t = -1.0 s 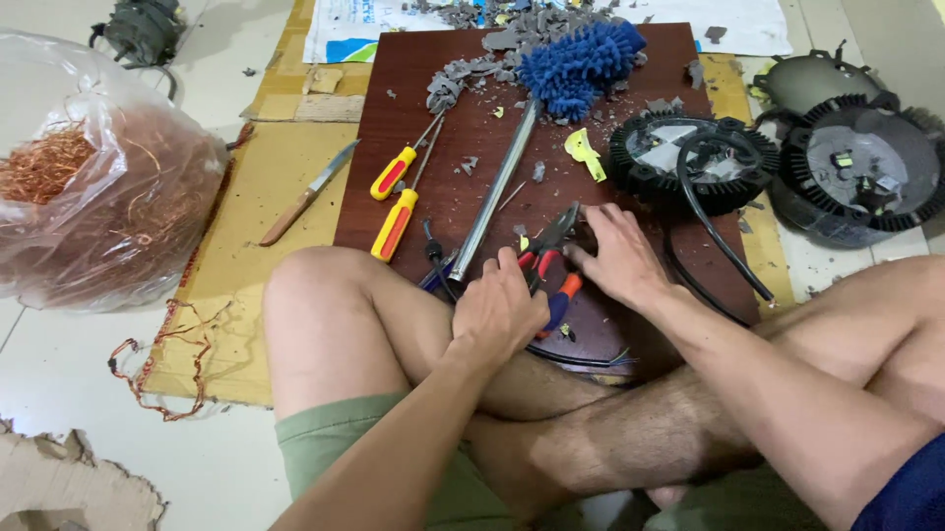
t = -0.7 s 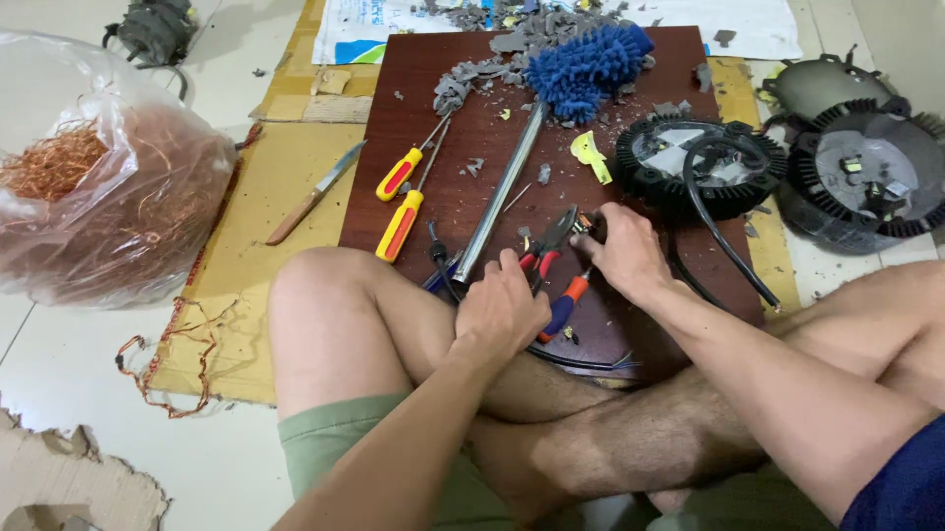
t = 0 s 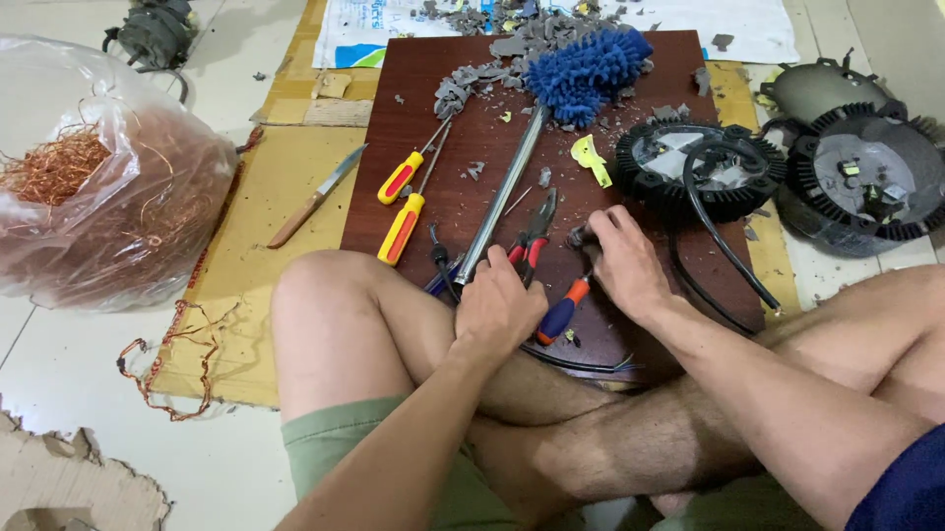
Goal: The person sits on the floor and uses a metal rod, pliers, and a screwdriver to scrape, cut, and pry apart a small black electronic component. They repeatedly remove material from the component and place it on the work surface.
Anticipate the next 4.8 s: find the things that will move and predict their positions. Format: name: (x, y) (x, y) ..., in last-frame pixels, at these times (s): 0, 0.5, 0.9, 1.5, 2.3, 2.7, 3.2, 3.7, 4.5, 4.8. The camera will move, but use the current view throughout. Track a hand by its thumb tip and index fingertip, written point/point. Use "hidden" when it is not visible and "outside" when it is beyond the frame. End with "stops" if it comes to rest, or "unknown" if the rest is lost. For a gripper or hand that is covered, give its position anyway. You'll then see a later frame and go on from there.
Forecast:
red-handled pliers: (534, 236) (544, 244) (547, 251) (546, 245) (516, 229) (525, 231) (556, 237) (548, 228) (500, 218) (523, 227)
small black component with copper coil: (580, 237) (573, 249) (585, 246) (584, 230) (564, 234) (555, 237) (572, 245) (557, 250) (533, 257) (563, 242)
shiny metal rod: (502, 193) (502, 193) (502, 193) (502, 193) (502, 193) (502, 193) (502, 193) (508, 197) (520, 195) (530, 191)
left hand: (529, 288)/(504, 267) (533, 296)/(510, 274) (536, 299)/(514, 278) (535, 297)/(510, 274) (520, 275)/(498, 263) (522, 282)/(500, 265) (539, 285)/(520, 257) (528, 273)/(512, 245) (496, 268)/(477, 244) (508, 281)/(489, 259)
right hand: (591, 250)/(591, 238) (574, 262)/(596, 253) (582, 255)/(590, 236) (576, 234)/(593, 232) (577, 252)/(586, 237) (569, 238)/(567, 225) (623, 252)/(627, 232) (635, 249)/(626, 246) (546, 274)/(540, 250) (555, 250)/(593, 230)

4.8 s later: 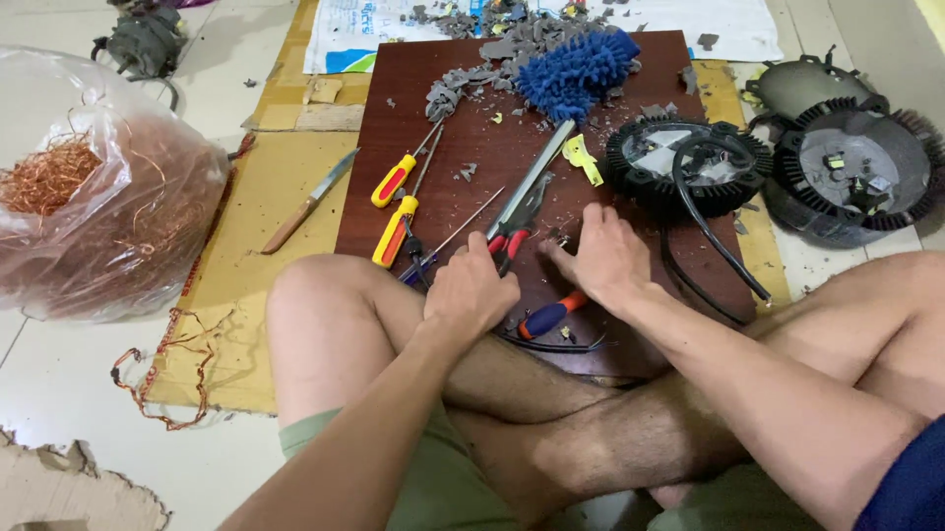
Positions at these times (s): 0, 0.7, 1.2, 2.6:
red-handled pliers: (517, 226) (530, 218) (526, 240) (540, 207)
left hand: (504, 279)/(484, 258) (512, 270)/(497, 243) (516, 281)/(491, 262) (533, 252)/(509, 240)
right hand: (549, 247)/(587, 227) (599, 256)/(598, 226) (568, 252)/(588, 221) (621, 236)/(619, 211)

